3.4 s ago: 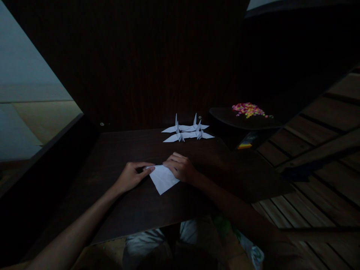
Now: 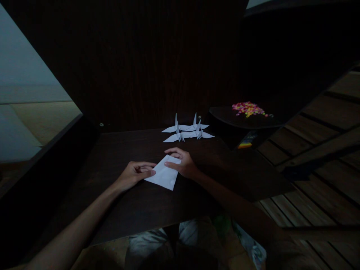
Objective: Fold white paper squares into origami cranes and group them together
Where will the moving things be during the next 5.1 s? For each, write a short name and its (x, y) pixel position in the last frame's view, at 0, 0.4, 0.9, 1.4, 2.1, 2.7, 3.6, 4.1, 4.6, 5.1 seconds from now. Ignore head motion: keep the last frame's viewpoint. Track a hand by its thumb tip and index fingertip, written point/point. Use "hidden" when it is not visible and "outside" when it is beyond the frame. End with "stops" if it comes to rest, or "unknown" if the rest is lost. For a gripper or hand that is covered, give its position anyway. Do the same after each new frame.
white partly folded origami paper: (165, 173) (164, 175) (161, 163) (158, 157) (158, 159) (159, 161) (161, 167) stops
left hand: (155, 173)/(157, 166) (157, 174)/(160, 173) (154, 168)/(154, 162) (153, 167)/(153, 157) (156, 173)/(159, 162) (157, 173)/(157, 163) (161, 178)/(161, 170) (158, 174)/(158, 172) (158, 173)/(159, 166) (157, 173)/(157, 169)
right hand: (165, 165)/(165, 153) (164, 168)/(163, 157) (172, 159)/(170, 146) (168, 168)/(162, 156) (166, 161)/(165, 160) (166, 161)/(166, 154) (164, 165)/(164, 153) (162, 166)/(162, 156) (161, 167)/(161, 159) (160, 170)/(160, 162)

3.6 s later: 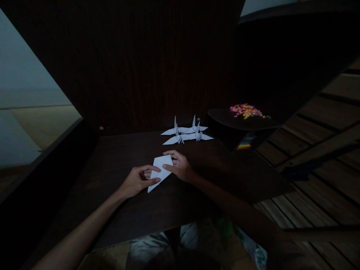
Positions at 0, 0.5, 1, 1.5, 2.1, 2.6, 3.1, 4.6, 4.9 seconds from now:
white partly folded origami paper: (161, 170) (160, 171) (159, 171) (159, 171) (158, 168) (160, 167) (152, 158) (159, 167) (158, 175)
left hand: (161, 181)/(160, 173) (158, 177)/(158, 174) (158, 175)/(159, 169) (157, 176)/(157, 172) (158, 173)/(157, 166) (161, 181)/(160, 168) (156, 170)/(150, 161) (156, 169)/(151, 154) (156, 169)/(157, 165)
right hand: (164, 167)/(164, 155) (162, 168)/(162, 158) (161, 169)/(161, 161) (160, 172)/(160, 164) (162, 166)/(167, 151) (164, 163)/(170, 150) (157, 173)/(161, 175) (162, 164)/(162, 158) (161, 168)/(157, 160)

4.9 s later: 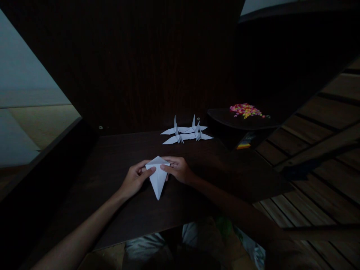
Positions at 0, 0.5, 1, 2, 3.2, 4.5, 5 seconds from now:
left hand: (156, 169)/(157, 165) (153, 170)/(156, 163) (155, 168)/(157, 168) (158, 175)/(159, 165) (157, 171)/(154, 158) (152, 165)/(153, 162) (153, 166)/(149, 154)
right hand: (161, 168)/(156, 160) (163, 165)/(160, 165) (162, 167)/(163, 157) (164, 163)/(163, 165) (162, 167)/(160, 158) (165, 160)/(164, 158) (164, 160)/(163, 158)

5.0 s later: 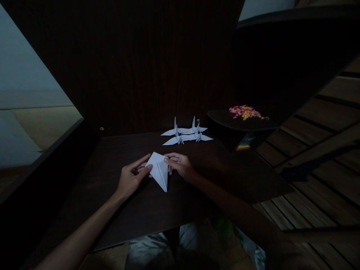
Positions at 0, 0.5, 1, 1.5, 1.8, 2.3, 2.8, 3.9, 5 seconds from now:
white partly folded origami paper: (159, 170) (160, 171) (160, 170) (158, 172) (156, 173) (157, 176) (156, 177) (159, 174) (158, 173)
left hand: (153, 166)/(150, 155) (154, 166)/(153, 159) (152, 166)/(152, 158) (149, 165)/(151, 159) (149, 165)/(149, 159) (149, 164)/(150, 163) (147, 164)/(149, 159) (151, 165)/(153, 166) (150, 165)/(151, 165)
right hand: (164, 161)/(163, 159) (165, 161)/(164, 160) (167, 160)/(163, 157) (167, 161)/(163, 157) (166, 163)/(162, 158) (167, 164)/(164, 164) (165, 162)/(163, 162) (166, 163)/(168, 166) (170, 168)/(170, 168)

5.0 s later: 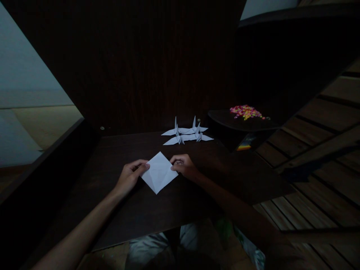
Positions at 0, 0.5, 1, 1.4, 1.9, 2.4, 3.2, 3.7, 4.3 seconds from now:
left hand: (151, 165)/(152, 165) (152, 168)/(152, 164) (152, 178)/(155, 175) (153, 185)/(156, 173) (150, 178)/(152, 172) (146, 173)/(155, 168) (150, 173)/(152, 156) (152, 167)/(153, 158) (154, 165)/(155, 158)
right hand: (171, 168)/(170, 168) (171, 163)/(167, 158) (169, 168)/(166, 168) (170, 182)/(166, 169) (170, 180)/(166, 168) (170, 178)/(166, 167) (170, 169)/(164, 163) (167, 165)/(168, 167) (166, 162)/(171, 169)

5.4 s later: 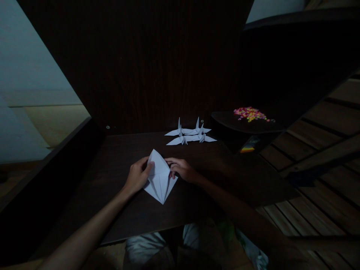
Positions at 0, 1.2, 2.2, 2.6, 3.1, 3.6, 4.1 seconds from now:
white partly folded origami paper: (160, 178) (164, 179) (164, 179) (164, 181) (165, 181) (166, 185) (165, 191)
left hand: (153, 162)/(155, 159) (154, 177)/(155, 174) (160, 174)/(157, 170) (158, 172)/(156, 174) (160, 172)/(158, 175) (162, 173)/(159, 178) (166, 176)/(163, 180)
right hand: (171, 170)/(162, 162) (170, 173)/(166, 162) (169, 173)/(168, 167) (168, 173)/(171, 172) (166, 170)/(174, 174) (165, 168)/(166, 171) (163, 170)/(164, 171)

